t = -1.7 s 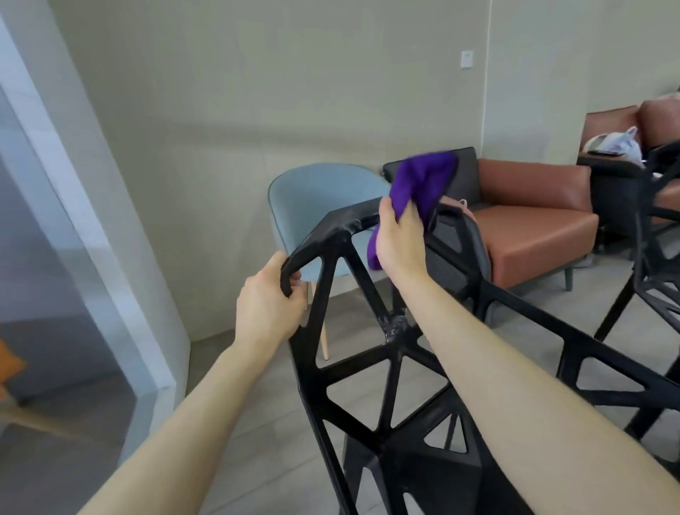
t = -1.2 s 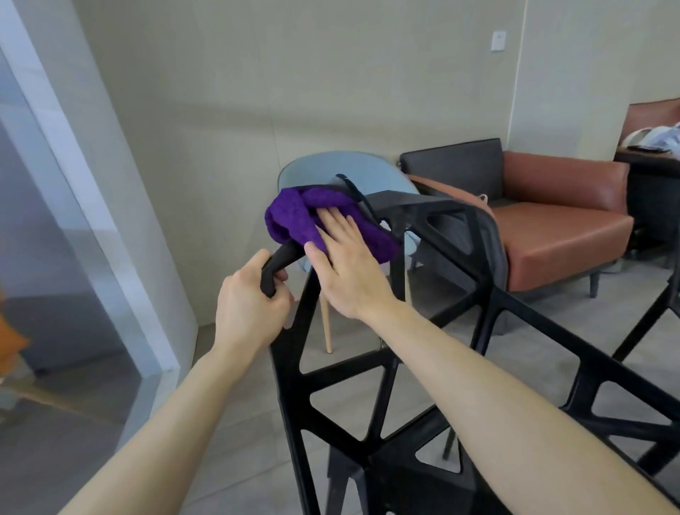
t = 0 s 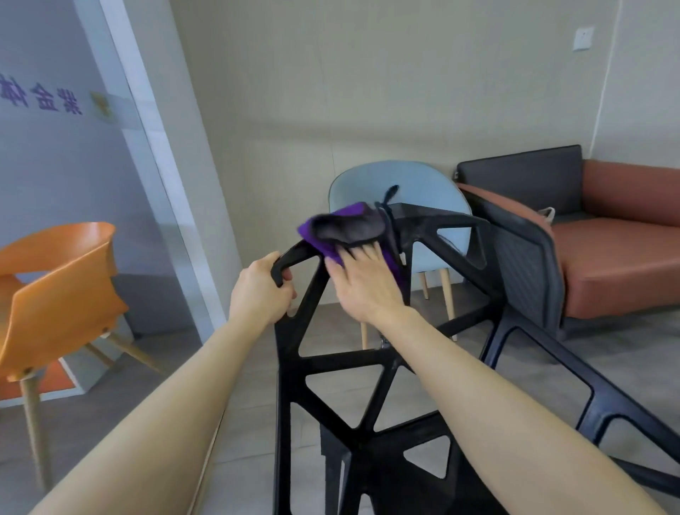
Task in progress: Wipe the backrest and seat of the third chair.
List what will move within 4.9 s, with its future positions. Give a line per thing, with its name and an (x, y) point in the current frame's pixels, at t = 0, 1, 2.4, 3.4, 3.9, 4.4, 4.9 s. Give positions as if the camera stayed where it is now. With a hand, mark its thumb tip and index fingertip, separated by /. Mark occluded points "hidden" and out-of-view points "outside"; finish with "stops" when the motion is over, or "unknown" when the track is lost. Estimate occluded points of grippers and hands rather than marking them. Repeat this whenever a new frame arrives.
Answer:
purple cleaning cloth: (351, 234) (401, 230) (484, 273) (471, 315) (388, 232) (406, 292) (398, 316)
left hand: (279, 283)/(288, 281) (373, 266)/(359, 210) (365, 273)/(355, 213) (328, 295)/(335, 230) (281, 309)/(275, 309) (281, 313)/(275, 315) (279, 314)/(274, 315)
right hand: (333, 255)/(331, 242) (398, 241)/(401, 234) (482, 289)/(482, 274) (484, 300)/(480, 287) (393, 258)/(395, 226) (388, 314)/(407, 283) (398, 339)/(392, 304)

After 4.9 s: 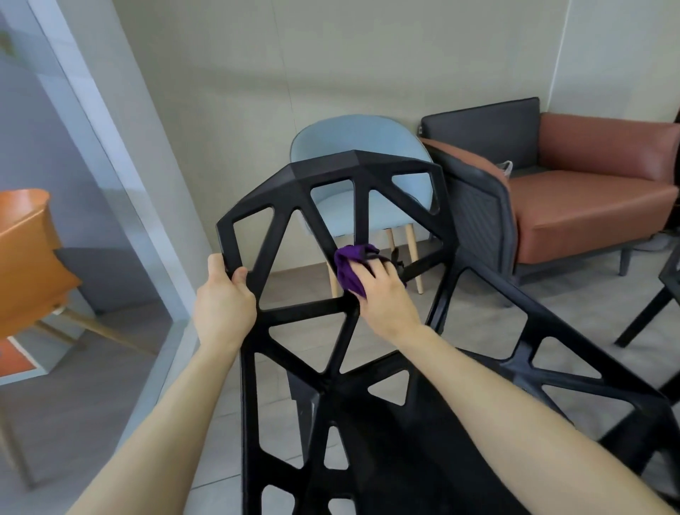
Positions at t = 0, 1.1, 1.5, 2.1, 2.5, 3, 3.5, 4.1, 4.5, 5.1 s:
purple cleaning cloth: (358, 265) (342, 278) (366, 256) (369, 297) (368, 294) (359, 304) (318, 305) (298, 170) (268, 214) (261, 197)
left hand: (237, 270)/(232, 272) (257, 322)/(233, 291) (255, 330)/(229, 300) (264, 340)/(262, 304) (265, 343)/(262, 303) (272, 367)/(237, 310) (265, 374)/(234, 311) (267, 373)/(233, 310) (264, 377)/(237, 309) (264, 378)/(237, 310)
right hand: (358, 288)/(352, 255) (340, 301)/(337, 268) (356, 266)/(359, 240) (351, 321)/(362, 289) (359, 296)/(375, 271) (354, 302)/(372, 285) (305, 313)/(315, 286) (288, 175)/(296, 148) (267, 218)/(260, 189) (258, 192)/(251, 163)

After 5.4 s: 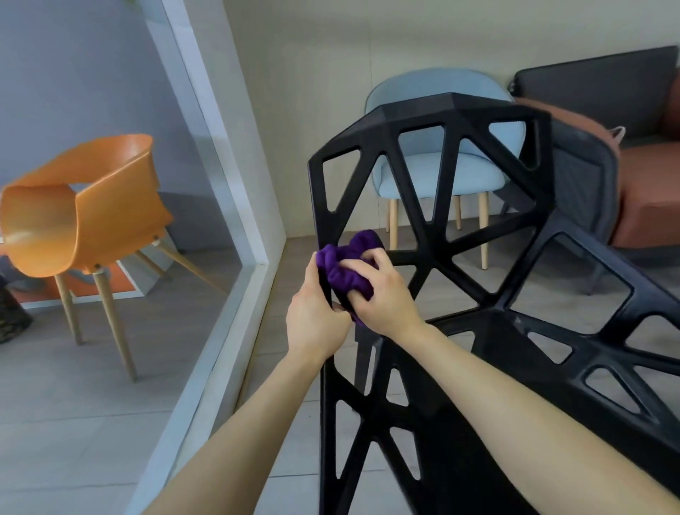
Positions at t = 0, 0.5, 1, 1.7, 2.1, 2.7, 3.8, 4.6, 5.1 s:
purple cleaning cloth: (348, 265) (382, 296) (542, 205) (465, 247) (483, 289) (549, 190) (427, 222) (466, 350) (428, 351)
left hand: (345, 305)/(328, 253) (340, 305)/(326, 241) (411, 297)/(403, 244) (407, 302)/(401, 244) (406, 303)/(400, 247) (406, 304)/(401, 241) (403, 303)/(406, 242) (396, 299)/(404, 239) (393, 301)/(403, 253)
right hand: (344, 290)/(336, 265) (384, 300)/(374, 281) (533, 214)/(555, 196) (457, 261)/(468, 238) (467, 296)/(469, 280) (559, 193)/(573, 175) (440, 248)/(423, 229) (471, 374)/(454, 351) (411, 365)/(415, 344)

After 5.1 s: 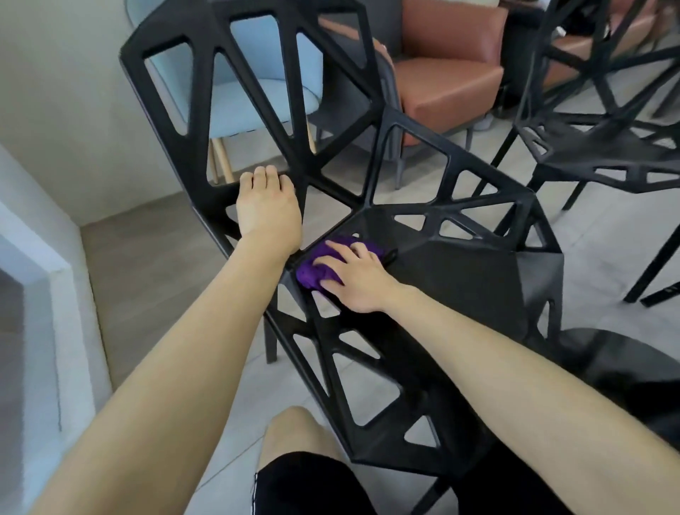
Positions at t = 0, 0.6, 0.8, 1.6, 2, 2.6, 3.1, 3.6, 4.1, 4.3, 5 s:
purple cleaning cloth: (331, 263) (380, 298) (394, 249) (371, 226) (384, 274) (466, 263) (458, 363) (469, 400) (448, 460) (481, 491) (497, 398)
left hand: (286, 229)/(277, 176) (299, 230)/(305, 211) (334, 274)/(337, 264) (342, 317)/(353, 321) (336, 316)/(347, 318) (391, 387)/(368, 414) (366, 380)/(352, 421) (368, 380)/(351, 423) (370, 381)/(357, 428) (372, 382)/(362, 431) (432, 461)/(354, 426)
right hand: (323, 282)/(317, 263) (379, 324)/(363, 307) (392, 269)/(384, 253) (370, 232)/(365, 220) (388, 279)/(383, 266) (471, 264)/(471, 255) (470, 393)/(458, 356) (466, 445)/(454, 400) (455, 498)/(440, 463) outside/(484, 483) (508, 404)/(493, 373)

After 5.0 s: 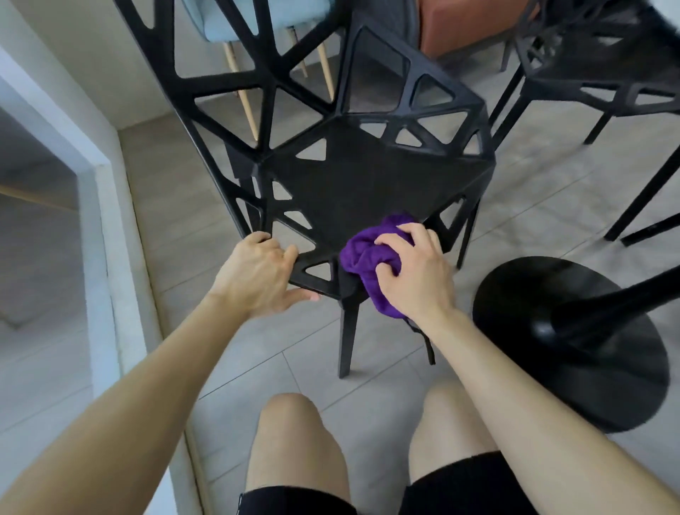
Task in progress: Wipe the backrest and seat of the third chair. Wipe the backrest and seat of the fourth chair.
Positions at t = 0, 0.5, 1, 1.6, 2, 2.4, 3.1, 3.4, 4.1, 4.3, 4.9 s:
purple cleaning cloth: (378, 260) (439, 278) (347, 123) (353, 124) (451, 181) (643, 357) (632, 235) (650, 186) hidden hidden hidden
black lattice chair: (311, 149) (311, 149) (311, 149) (285, 149) (291, 180) (294, 251) (292, 259) (291, 251) (338, 242) stops
left hand: (320, 292)/(276, 268) (375, 382)/(349, 342) (25, 164)/(62, 157) (47, 114)/(80, 135) (13, 200)/(55, 200) outside outside/(7, 339) outside unknown
right hand: (385, 265)/(380, 243) (459, 291)/(446, 259) (371, 144)/(357, 114) (359, 134)/(369, 113) (468, 210)/(460, 166) outside/(637, 314) outside/(599, 180) outside/(616, 142) unknown

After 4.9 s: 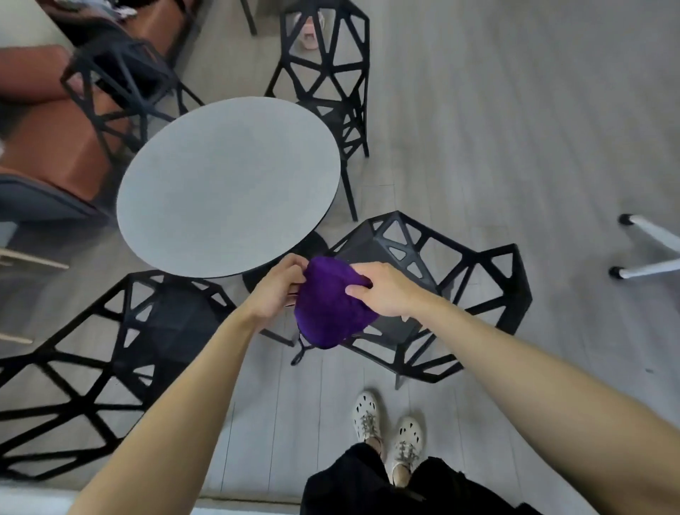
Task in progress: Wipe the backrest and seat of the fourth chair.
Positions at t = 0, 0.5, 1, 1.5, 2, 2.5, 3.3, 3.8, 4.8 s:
purple cleaning cloth: (331, 302) (441, 247) (523, 206) (490, 174) (478, 55) (385, 107) (367, 172) (401, 168) (464, 238)
left hand: (306, 284)/(312, 276) (402, 251)/(398, 241) (468, 195)/(463, 194) (473, 139)/(475, 142) (461, 41)/(461, 36) (386, 74)/(384, 52) (408, 212)/(405, 213) (463, 204)/(460, 217) (485, 249)/(477, 263)
right hand: (348, 287)/(347, 291) (468, 221)/(457, 227) (570, 191)/(574, 187) (544, 137)/(542, 146) (477, 121)/(470, 134) (393, 133)/(390, 136) (323, 144)/(296, 147) (327, 144)/(326, 149) (447, 228)/(444, 235)

